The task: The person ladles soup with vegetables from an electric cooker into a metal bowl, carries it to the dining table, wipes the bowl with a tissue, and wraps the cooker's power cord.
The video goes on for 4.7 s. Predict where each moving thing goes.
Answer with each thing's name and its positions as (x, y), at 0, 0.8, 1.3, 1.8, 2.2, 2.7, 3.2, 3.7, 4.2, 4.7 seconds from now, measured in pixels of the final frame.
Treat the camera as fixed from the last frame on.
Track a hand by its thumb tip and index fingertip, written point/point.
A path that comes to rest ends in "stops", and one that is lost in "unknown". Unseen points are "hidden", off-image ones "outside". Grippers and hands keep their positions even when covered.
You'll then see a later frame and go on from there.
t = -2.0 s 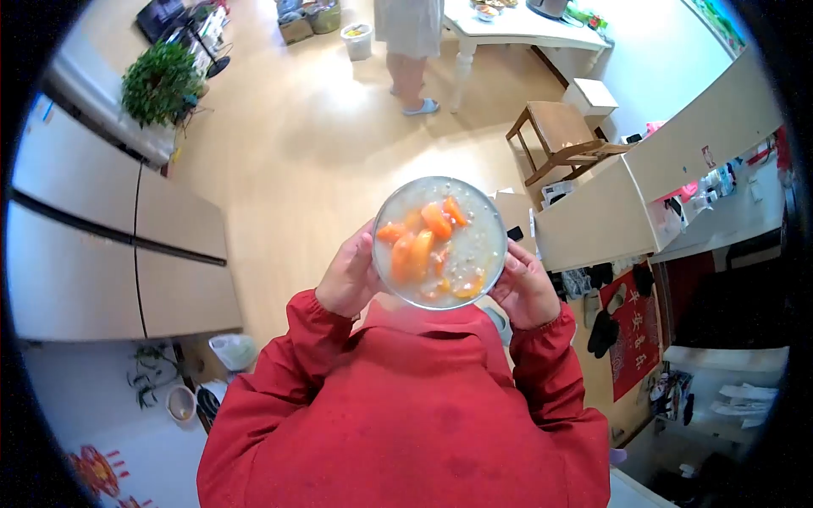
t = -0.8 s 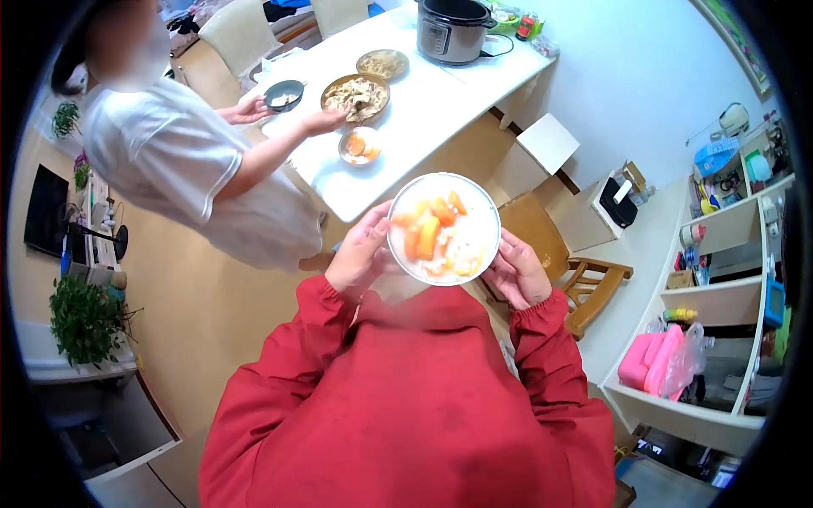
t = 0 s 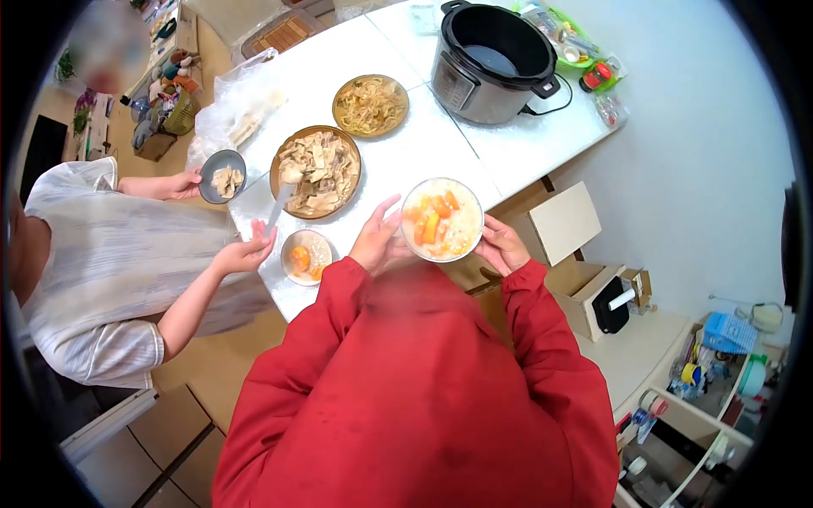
metal bowl of porridge with orange vegetable chunks: (442, 220) (432, 189) stops
white paper tissues: hidden hidden hidden hidden hidden hidden hidden (688, 321) (677, 301) (687, 292)
left hand: (398, 211)/(400, 198) (397, 183)/(396, 178) (396, 189)/(373, 174) (380, 193)/(368, 173) (582, 155)/(572, 143) (625, 168)/(619, 163) (632, 202)/(624, 193) (681, 258)/(671, 254) (684, 300)/(675, 293) (691, 287)/(687, 286)
right hand: (485, 227)/(469, 212) (465, 192)/(455, 186) (461, 190)/(453, 185) (542, 188)/(528, 183) (625, 189)/(615, 182) (655, 294)/(647, 287) (686, 351)/(684, 341) (689, 327)/(688, 321) (673, 311)/(670, 308) (699, 332)/(697, 330)

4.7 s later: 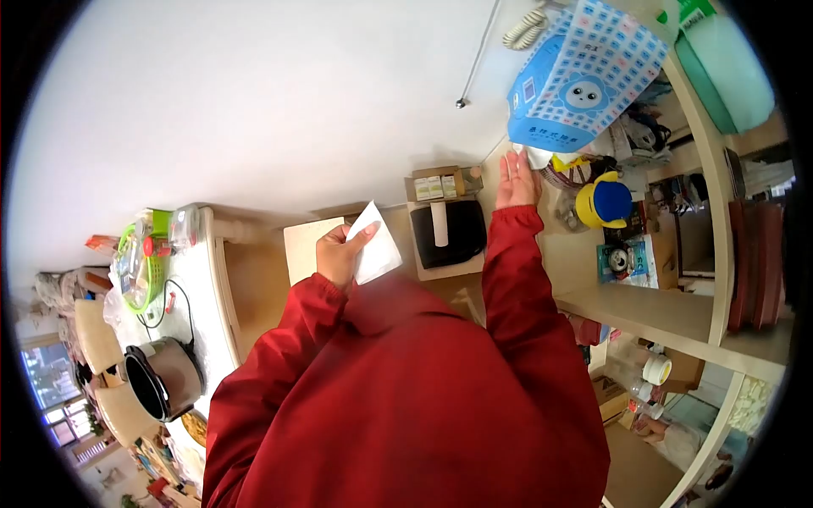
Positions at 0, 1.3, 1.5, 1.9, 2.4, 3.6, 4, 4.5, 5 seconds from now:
white paper tissues: (375, 245) (215, 439) (218, 466) (223, 475) (206, 449) (220, 429) (228, 421) (236, 424) (221, 429)
left hand: (370, 227)/(366, 236) (215, 444)/(214, 435) (220, 469)/(219, 461) (223, 474)/(220, 467) (257, 467)/(257, 460) (247, 462)/(245, 450) (246, 461)/(244, 449) (252, 459)/(255, 447) (238, 465)/(240, 454)
right hand: (523, 155)/(522, 148) (195, 413)/(185, 419) (203, 455)/(194, 457) (207, 470)/(205, 466) (202, 442)/(201, 451) (217, 431)/(226, 433) (222, 422)/(232, 425) (225, 420)/(233, 424) (211, 426)/(219, 429)

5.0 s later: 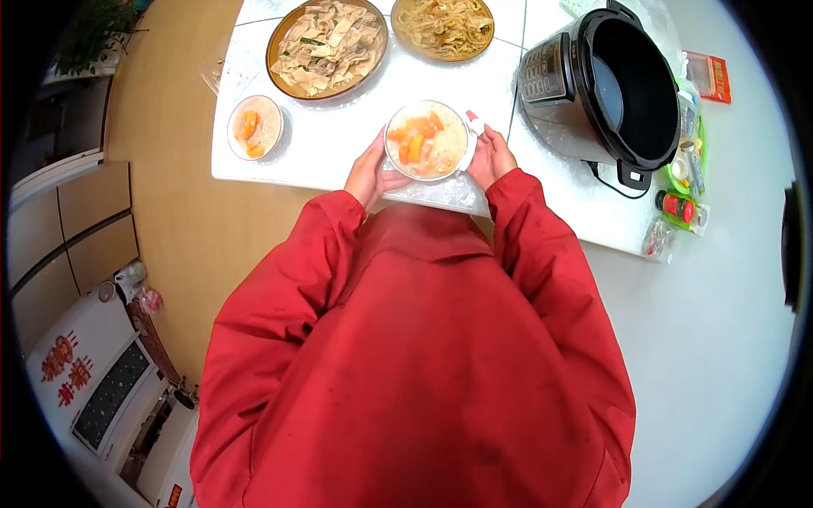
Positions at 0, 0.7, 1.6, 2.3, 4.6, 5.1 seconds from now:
metal bowl of porridge with orange vegetable chunks: (427, 141) (424, 138) (403, 143) (386, 151) (290, 158) (270, 149)
white paper tissues: (471, 140) (455, 173) (489, 177) hidden hidden (362, 135)
left hand: (381, 137)/(393, 128) (386, 152)/(393, 137) (363, 157)/(366, 137) (355, 173)/(354, 151) (251, 197)/(259, 164) (218, 193)/(240, 154)
right hand: (487, 125)/(462, 117) (474, 156)/(460, 146) (496, 172)/(498, 150) (477, 140)/(469, 118) (407, 116)/(397, 103) (382, 132)/(373, 109)

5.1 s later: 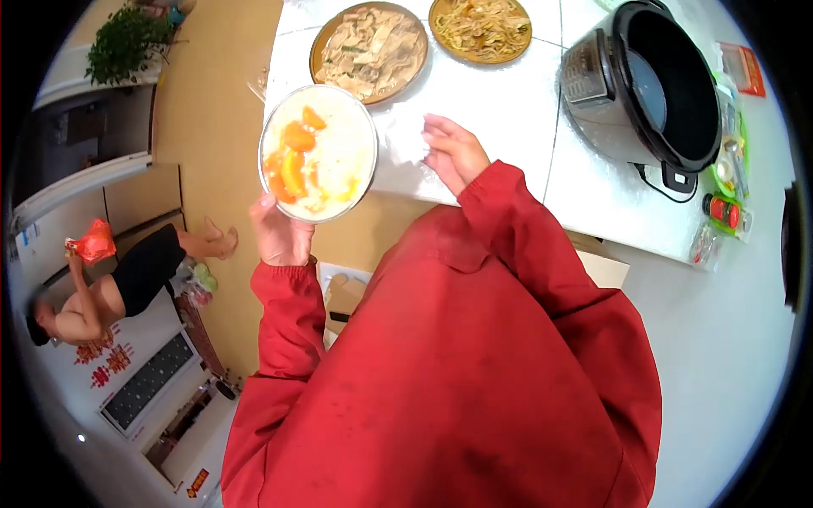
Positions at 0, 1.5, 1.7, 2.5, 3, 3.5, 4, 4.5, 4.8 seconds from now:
metal bowl of porridge with orange vegetable chunks: (318, 154) (379, 213) (352, 216) (282, 179) (272, 182) (266, 132) (132, 70) hidden hidden
white paper tissues: (408, 140) (378, 68) (382, 56) (403, 26) (433, 25) (431, 39) hidden hidden hidden
left hand: (267, 195)/(288, 159) (283, 245)/(323, 168) (267, 248)/(303, 173) (217, 235)/(254, 163) (201, 246)/(243, 165) (168, 208)/(224, 150) (47, 215)/(97, 113) unknown
right hand: (427, 137)/(417, 114) (403, 54)/(385, 74) (393, 46)/(389, 69) (415, 27)/(359, 39) (442, 30)/(372, 33) (461, 31)/(392, 11) unknown

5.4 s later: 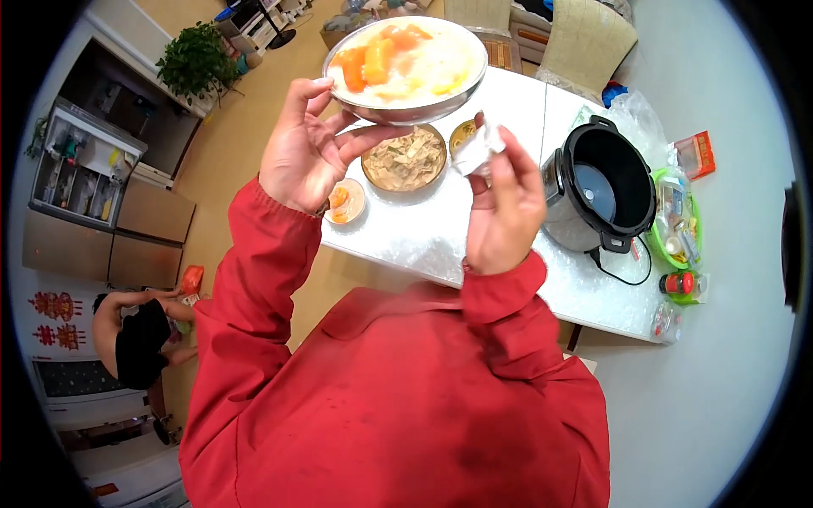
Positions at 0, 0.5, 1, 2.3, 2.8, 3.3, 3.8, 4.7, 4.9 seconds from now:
metal bowl of porridge with orange vegetable chunks: (405, 69) (410, 72) (431, 78) (454, 160) (436, 148) (420, 131) (392, 101) (330, 105) (307, 138)
white paper tissues: (478, 149) (511, 148) (439, 170) hidden hidden hidden (476, 164) (481, 97) (445, 107)
left hand: (321, 75)/(366, 76) (316, 75)/(369, 76) (335, 83)/(382, 83) (353, 130)/(404, 134) (320, 146)/(408, 120) (423, 242)/(350, 125) (340, 210)/(334, 98) (362, 126)/(330, 34) (371, 113)/(351, 42)
right hand: (499, 161)/(501, 131) (503, 157)/(518, 133) (446, 183)/(445, 182) (534, 171)/(485, 152) (524, 168)/(470, 140) (516, 161)/(457, 129) (477, 178)/(455, 115) (502, 110)/(490, 89) (463, 109)/(449, 91)

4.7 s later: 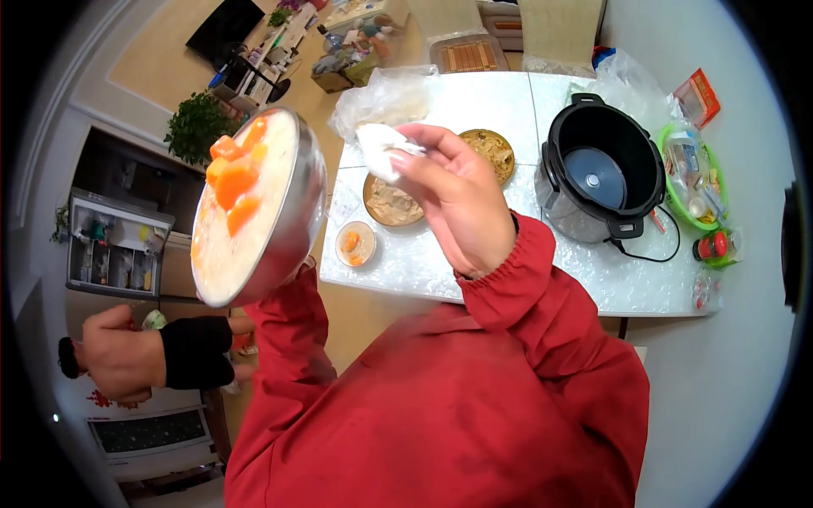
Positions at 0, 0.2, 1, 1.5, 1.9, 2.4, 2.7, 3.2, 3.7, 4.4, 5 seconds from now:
metal bowl of porridge with orange vegetable chunks: (258, 207) (260, 229) (280, 223) (228, 181) (270, 183) (384, 193) (436, 108) (497, 21) (514, 67) (523, 102) (523, 102)
white paper tissues: (385, 149) (349, 174) (353, 187) (332, 158) (375, 276) (498, 205) (550, 174) (569, 41) (560, 71) (566, 100) (578, 142)
left hand: (274, 225)/(249, 137) (311, 187)/(266, 139) (233, 285)/(237, 180) (167, 291)/(186, 140) (200, 296)/(234, 157) (361, 288)/(327, 151) (427, 180)/(392, 81) (508, 56)/(456, 4) (522, 89)/(488, 55) (510, 115)/(490, 83) (564, 166)/(583, 127)
right hand: (404, 156)/(398, 133) (362, 172)/(355, 154) (373, 215)/(357, 187) (355, 169)/(350, 144) (394, 267)/(384, 254) (454, 260)/(461, 168) (525, 138)/(494, 97) (549, 22)/(526, 19) (545, 63)/(532, 66) (551, 88)/(548, 94) (587, 137)/(577, 106)

